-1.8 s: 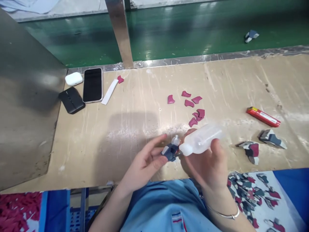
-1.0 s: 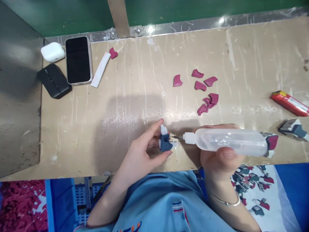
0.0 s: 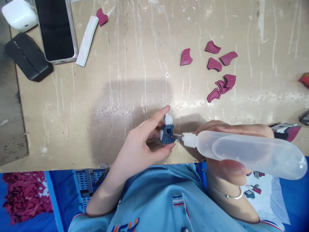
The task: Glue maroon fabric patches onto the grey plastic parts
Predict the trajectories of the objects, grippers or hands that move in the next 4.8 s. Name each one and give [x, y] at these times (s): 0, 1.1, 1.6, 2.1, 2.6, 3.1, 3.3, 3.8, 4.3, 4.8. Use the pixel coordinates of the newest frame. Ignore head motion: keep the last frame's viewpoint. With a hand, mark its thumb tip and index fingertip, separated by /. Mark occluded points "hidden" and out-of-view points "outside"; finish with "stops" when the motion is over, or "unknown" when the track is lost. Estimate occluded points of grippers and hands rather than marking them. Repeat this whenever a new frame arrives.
translucent glue bottle: [246, 152] [259, 150] [280, 123] [296, 102] [291, 101] [287, 100] stops
grey and white plastic part: [168, 132] [168, 134] [168, 134] [165, 135] [163, 129] [159, 130] [163, 129] [162, 130] [162, 127] [141, 129]
maroon patch: [186, 57] [186, 57] [186, 57] [186, 57] [187, 54] [181, 102] [177, 131] [166, 131] [163, 129] [143, 131]
left hand: [174, 145]/[170, 107] [173, 145]/[169, 108] [170, 146]/[170, 108] [167, 144]/[165, 110] [166, 138]/[161, 108] [168, 135]/[156, 106] [167, 140]/[161, 107] [163, 142]/[164, 108] [164, 140]/[161, 104] [141, 132]/[134, 105]
right hand: [225, 159]/[218, 130] [229, 154]/[224, 126] unknown

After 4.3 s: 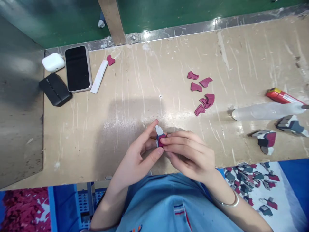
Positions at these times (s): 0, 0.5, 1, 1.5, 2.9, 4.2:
grey and white plastic part: [160, 138] [143, 141] [94, 135] [96, 134] [157, 159] [158, 155]
grey and white plastic part: outside outside outside outside [136, 86] [136, 86]
maroon patch: [162, 140] [144, 143] [101, 136] [104, 136] [158, 161] [158, 157]
left hand: [162, 149]/[159, 119] [143, 143]/[137, 121] [95, 136]/[91, 125] [100, 135]/[95, 126] [169, 161]/[155, 153] [170, 162]/[154, 150]
right hand: [167, 150]/[161, 152] [179, 46]/[177, 36] unknown

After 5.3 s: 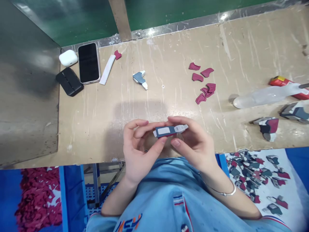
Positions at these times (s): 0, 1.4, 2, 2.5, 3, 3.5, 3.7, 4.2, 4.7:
translucent glue bottle: [265, 96] [265, 96] [265, 96] [265, 96] [265, 96] [265, 92] [264, 100] [212, 128] [212, 128]
grey and white plastic part: [169, 131] [170, 137] [211, 131] [234, 123] [245, 119] stops
grey and white plastic part: [140, 79] [140, 79] [140, 79] [143, 69] [145, 78] [154, 132] [160, 130] [157, 125] [159, 127]
maroon patch: [167, 135] [169, 135] [212, 127] [236, 120] [249, 118] stops
left hand: [167, 136]/[148, 126] [168, 143]/[166, 128] [146, 101]/[139, 84] [152, 83]/[148, 70] [155, 68]/[142, 75] [167, 138]/[159, 130] [168, 138]/[160, 121] [163, 135]/[158, 110] [162, 137]/[160, 110]
right hand: [166, 139]/[167, 123] [171, 141]/[171, 132] [215, 135]/[206, 131] [231, 127]/[233, 123] [265, 113]/[220, 116] [283, 83]/[254, 90] [302, 84]/[249, 95] [191, 132]/[187, 115] [185, 131]/[185, 112]

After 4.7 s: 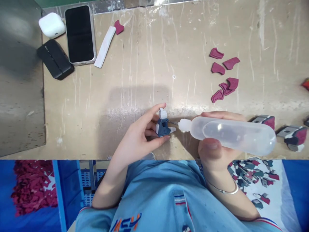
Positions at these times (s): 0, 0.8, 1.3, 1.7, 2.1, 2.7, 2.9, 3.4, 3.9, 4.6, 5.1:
translucent glue bottle: [231, 134] [242, 150] [233, 142] [234, 141] [237, 142] [307, 82] [294, 86] stops
maroon patch: [217, 96] [217, 96] [217, 96] [217, 96] [217, 96] [217, 96] [217, 96] [218, 105] [170, 126] [164, 127] [163, 127]
left hand: [167, 138]/[168, 106] [167, 136]/[166, 105] [167, 138]/[167, 106] [167, 138]/[168, 106] [167, 138]/[168, 107] [166, 135]/[163, 107] stops
right hand: [203, 140]/[204, 114] [207, 152]/[206, 125] [199, 146]/[201, 121] [202, 149]/[206, 117] [206, 145]/[207, 119] outside [235, 94]/[225, 88] [209, 106]/[211, 109] [177, 133]/[165, 130] [167, 135]/[162, 133] [166, 134]/[160, 132]

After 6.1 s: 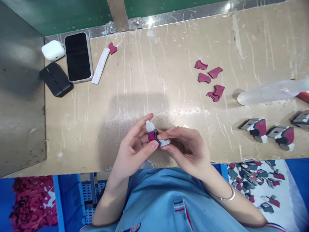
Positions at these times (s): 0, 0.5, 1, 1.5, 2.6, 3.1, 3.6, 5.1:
grey and white plastic part: [154, 136] [154, 136] [156, 135] [172, 137] [174, 152] [178, 163] [181, 167] [286, 136]
maroon patch: [152, 137] [151, 139] [153, 137] [169, 141] [170, 149] [173, 156] [176, 160] [286, 135]
grey and white plastic part: [301, 119] [301, 119] [301, 119] [301, 119] [301, 119] [301, 119] [301, 119] [281, 121]
left hand: [161, 141]/[155, 114] [161, 140]/[153, 117] [164, 140]/[151, 120] [167, 144]/[165, 124] [167, 141]/[159, 123] [164, 153]/[170, 154] [169, 159]/[171, 161] [162, 134]/[164, 119]
right hand: [162, 145]/[162, 135] [162, 144]/[160, 141] [162, 144]/[164, 139] [168, 142]/[186, 127] [169, 164]/[170, 143] [170, 178]/[169, 154] [170, 174]/[178, 169] [307, 128]/[308, 120]

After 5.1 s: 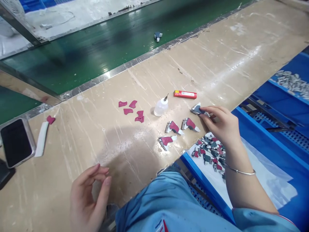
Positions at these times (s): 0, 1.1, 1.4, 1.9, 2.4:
grey and white plastic part: [199, 110] [194, 113] [183, 116] stops
left hand: [107, 176]/[99, 165] [117, 175]/[111, 165] [115, 174]/[111, 164] [110, 99]/[108, 98] [134, 45]/[126, 50]
right hand: [199, 115]/[199, 110] [186, 130]/[187, 110] [167, 141]/[169, 122] [162, 137]/[166, 134] [177, 123]/[178, 120]

